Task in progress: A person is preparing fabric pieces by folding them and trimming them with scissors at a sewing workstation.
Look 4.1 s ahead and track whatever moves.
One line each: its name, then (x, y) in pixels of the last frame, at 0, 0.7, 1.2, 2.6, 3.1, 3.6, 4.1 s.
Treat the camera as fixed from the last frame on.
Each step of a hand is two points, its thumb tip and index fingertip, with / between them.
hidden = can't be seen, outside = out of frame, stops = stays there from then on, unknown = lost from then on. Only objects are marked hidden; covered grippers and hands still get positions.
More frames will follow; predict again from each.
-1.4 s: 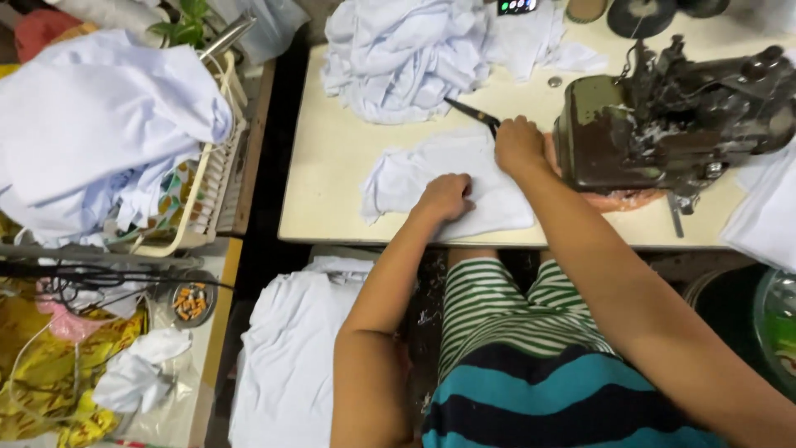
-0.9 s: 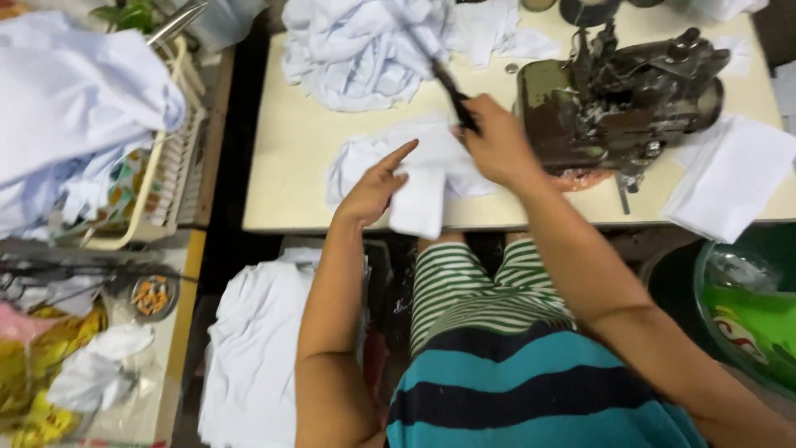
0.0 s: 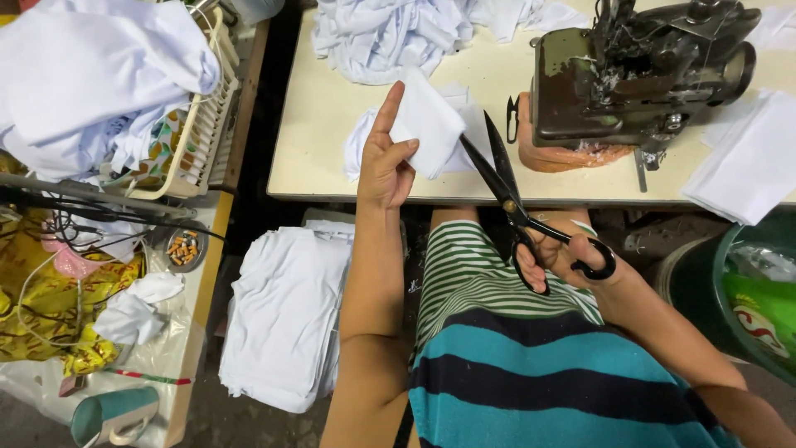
large black-handled scissors: (511, 205) (516, 211) (511, 219) (563, 222) (631, 225) (679, 236) (704, 237)
folded white fabric piece: (425, 122) (431, 129) (429, 126) (502, 133) (581, 133) (654, 136) (685, 169)
left hand: (420, 141)/(400, 87) (446, 170)/(400, 97) (441, 170)/(388, 98) (496, 164)/(458, 98) (566, 178)/(544, 95) (631, 182)/(621, 96) (655, 206)/(667, 132)
right hand: (582, 241)/(531, 267) (601, 237)/(536, 270) (548, 271)/(546, 284) (577, 265)/(562, 278) (660, 291)/(622, 297) (683, 266)/(654, 276) (735, 250)/(666, 207)

